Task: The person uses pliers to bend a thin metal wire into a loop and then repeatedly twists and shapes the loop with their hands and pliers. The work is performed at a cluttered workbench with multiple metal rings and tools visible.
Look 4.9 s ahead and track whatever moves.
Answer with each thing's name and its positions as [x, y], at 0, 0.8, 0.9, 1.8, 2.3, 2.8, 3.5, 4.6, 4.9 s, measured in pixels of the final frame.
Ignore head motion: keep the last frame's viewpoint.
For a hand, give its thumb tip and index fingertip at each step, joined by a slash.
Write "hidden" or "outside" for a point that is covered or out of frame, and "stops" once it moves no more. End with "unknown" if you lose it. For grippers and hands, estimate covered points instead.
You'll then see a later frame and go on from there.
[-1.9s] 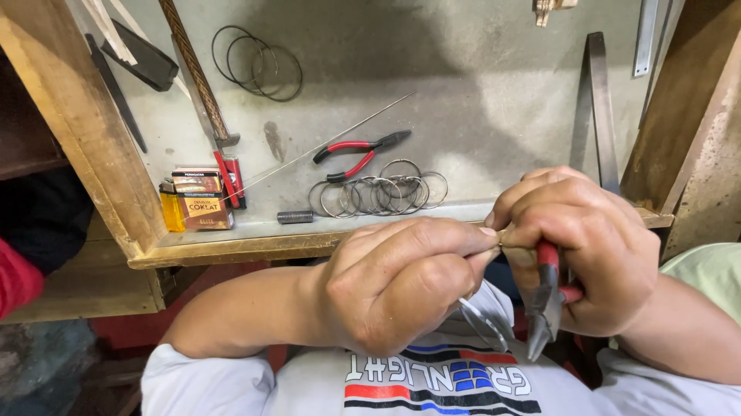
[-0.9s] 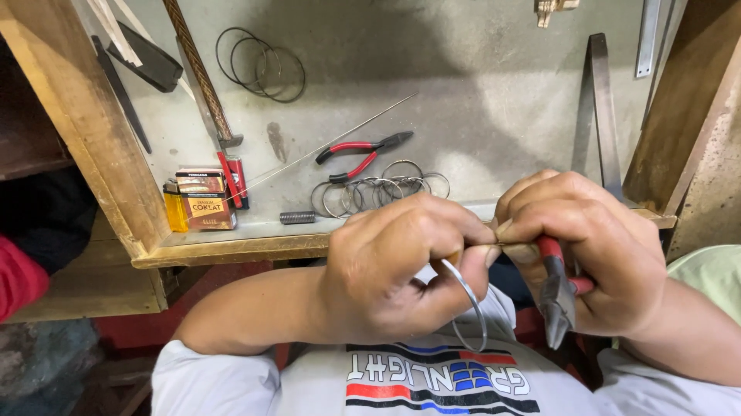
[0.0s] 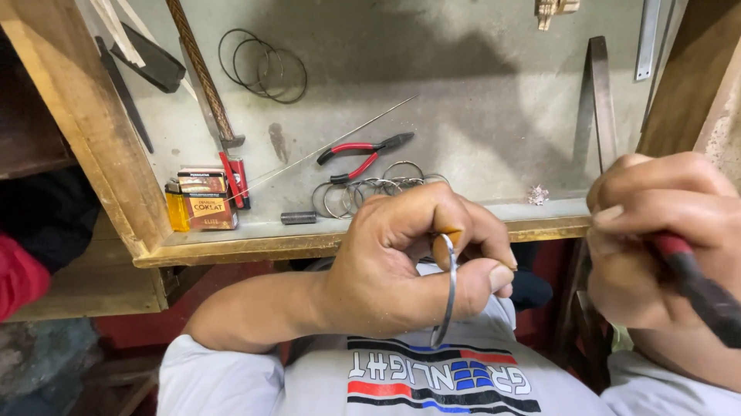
red-handled round-nose pliers: [692, 283] [721, 255] [543, 266] [543, 260] [543, 257] [579, 250] [607, 276] [555, 263] [552, 267]
silver wire loop: [446, 289] [455, 293] [453, 295] [462, 294] [453, 287] [451, 280] [494, 301] [493, 232] [492, 243]
left hand: [504, 275]/[444, 258] [510, 276]/[452, 262] [505, 275]/[444, 265] [516, 272]/[458, 263] [500, 260]/[454, 260] [501, 253]/[452, 252] [504, 258]/[490, 249] [491, 265]/[500, 245] [494, 270]/[500, 250]
right hand: [571, 224]/[580, 227] [643, 223]/[666, 259] [556, 255]/[545, 216] [550, 241]/[579, 217] [567, 238]/[550, 204] [592, 236]/[572, 195] [545, 324]/[541, 256] [556, 271]/[532, 240] [558, 282]/[527, 236]

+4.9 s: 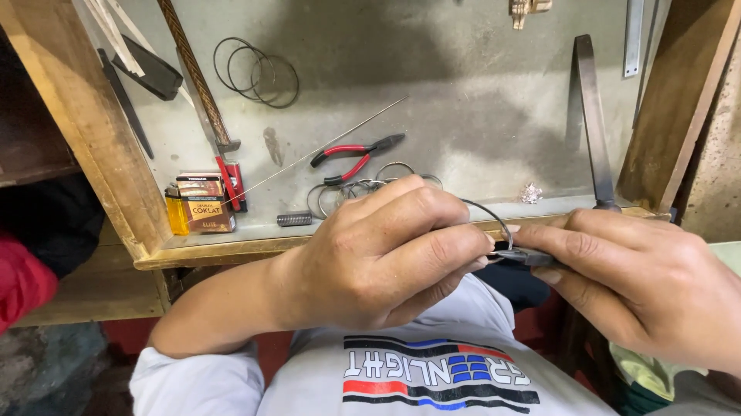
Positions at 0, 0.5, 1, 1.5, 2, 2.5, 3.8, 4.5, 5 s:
red-handled round-nose pliers: [542, 259] [543, 260] [545, 262] [549, 264] [545, 263] [546, 264] [549, 268] [567, 242] [570, 230]
silver wire loop: [472, 231] [471, 232] [470, 227] [476, 243] [470, 241] [458, 238] [469, 238] [491, 252] [445, 256]
left hand: [474, 256]/[481, 237] [476, 251]/[477, 239] [466, 245]/[477, 239] [457, 253]/[480, 248] [455, 259]/[472, 253] [464, 261]/[471, 257] [466, 269]/[480, 259] [464, 243]/[480, 225] [462, 220]/[478, 212]
right hand: [549, 273]/[516, 228] [551, 269]/[519, 229] [552, 269]/[521, 231] [554, 265]/[533, 225] [544, 265]/[526, 225] [550, 260]/[530, 224] [556, 261]/[530, 221] [581, 229]/[549, 198] [573, 218]/[561, 193]

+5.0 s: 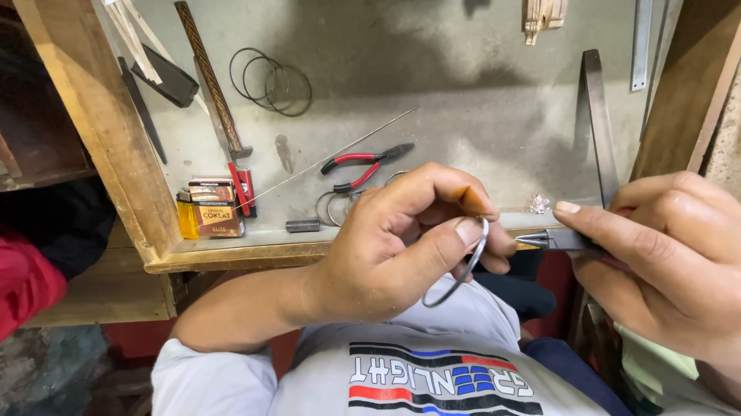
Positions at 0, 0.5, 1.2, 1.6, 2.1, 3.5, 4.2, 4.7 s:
red-handled round-nose pliers: [579, 240] [576, 237] [578, 249] [577, 252] [571, 248] [557, 242] [568, 226] [563, 228]
silver wire loop: [457, 263] [484, 284] [503, 300] [502, 301] [501, 290] [464, 293] [500, 286] [501, 288]
left hand: [475, 229]/[490, 221] [491, 240]/[497, 232] [471, 251]/[497, 245] [469, 253]/[499, 244] [479, 252]/[526, 239] [489, 253]/[468, 250] [477, 244]/[488, 237] [470, 249]/[481, 247]
right hand: [582, 228]/[571, 203] [592, 224]/[574, 195] [600, 246]/[579, 205] [601, 252]/[577, 207] [605, 243]/[567, 197] [567, 224]/[560, 204] [590, 218]/[578, 187] [595, 227]/[566, 192]

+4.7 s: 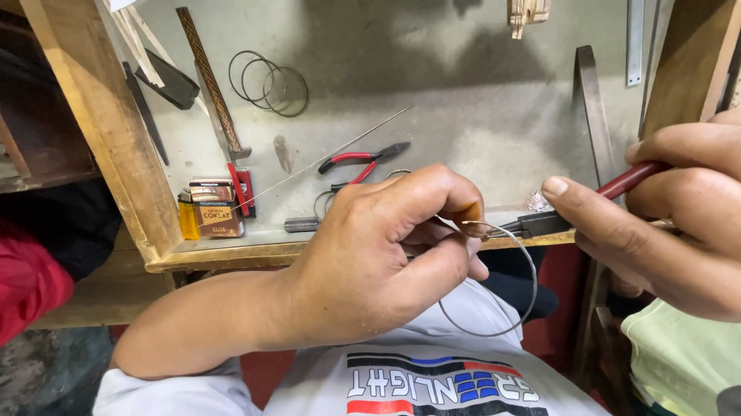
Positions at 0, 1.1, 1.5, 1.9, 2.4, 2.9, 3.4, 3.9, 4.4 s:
red-handled round-nose pliers: [553, 222] [564, 240] [564, 242] [557, 248] [556, 250] [551, 245] [572, 220] [564, 231] [563, 237]
silver wire loop: [487, 278] [482, 275] [472, 286] [471, 291] [471, 295] [474, 292] [495, 292] [499, 294] [492, 288]
left hand: [457, 241]/[466, 237] [478, 251]/[469, 239] [495, 266]/[463, 245] [500, 275]/[467, 253] [502, 280]/[472, 262] [501, 275]/[471, 256] [471, 252]/[472, 248] [461, 253]/[464, 246] [463, 255]/[459, 248]
right hand: [586, 220]/[555, 186] [621, 247]/[569, 199] [569, 228]/[557, 201] [560, 260]/[547, 206] [550, 243]/[545, 206] [552, 237]/[548, 202] [595, 212]/[574, 179] [590, 232]/[565, 190] [594, 244]/[565, 193]

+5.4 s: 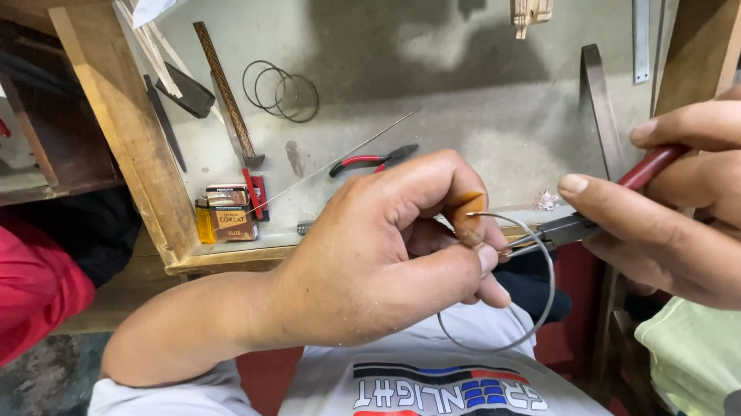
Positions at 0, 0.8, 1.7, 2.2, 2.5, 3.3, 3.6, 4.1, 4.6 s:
red-handled round-nose pliers: [574, 228] [563, 234] [557, 273] [551, 249] [547, 257] [551, 255] [549, 255] [549, 257] [558, 254]
silver wire loop: [496, 282] [482, 275] [508, 266] [472, 221] [477, 217] [476, 214] [475, 217] [474, 212] [480, 214]
left hand: [489, 257]/[469, 239] [481, 254]/[466, 231] [464, 238]/[472, 215] [468, 248]/[482, 237] [476, 253]/[476, 221] [470, 248]/[482, 223] [471, 245]/[482, 221] [454, 270]/[462, 262] [466, 245]/[479, 234]
right hand: [596, 224]/[577, 183] [563, 229]/[556, 184] [532, 268]/[510, 241] [561, 266]/[524, 222] [564, 273]/[525, 231] [564, 272]/[534, 218] [561, 272]/[534, 216] [562, 273]/[528, 226] [572, 273]/[541, 221]

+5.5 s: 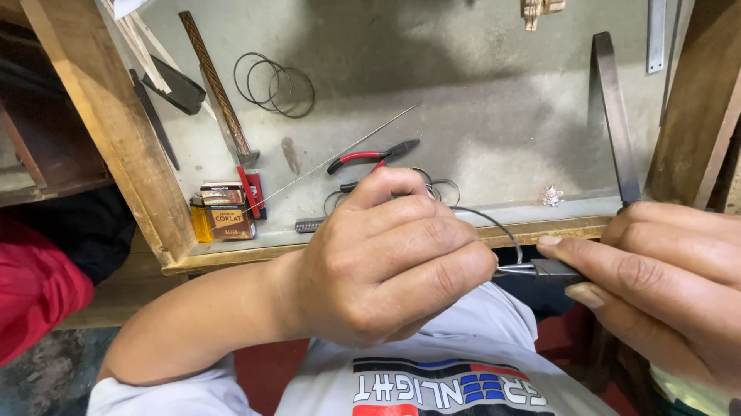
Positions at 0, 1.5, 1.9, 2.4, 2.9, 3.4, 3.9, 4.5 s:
red-handled round-nose pliers: [560, 269] [564, 264] [586, 256] [586, 273] [580, 272] [580, 276] [580, 268] [599, 210]
silver wire loop: [478, 242] [479, 232] [500, 238] [514, 253] [503, 242] [499, 243] [501, 237] [458, 246]
left hand: [461, 264]/[481, 259] [474, 258]/[479, 265] [468, 272]/[491, 256] [478, 292]/[506, 264] [478, 284]/[497, 260] [489, 281]/[494, 269] [487, 269]/[496, 256] [472, 219]/[486, 205]
right hand: [570, 290]/[542, 234] [569, 287]/[549, 228] [595, 282]/[571, 215] [599, 297]/[566, 229] [591, 295]/[562, 232] [588, 299]/[560, 235] [593, 291]/[564, 226] [629, 209]/[610, 172]

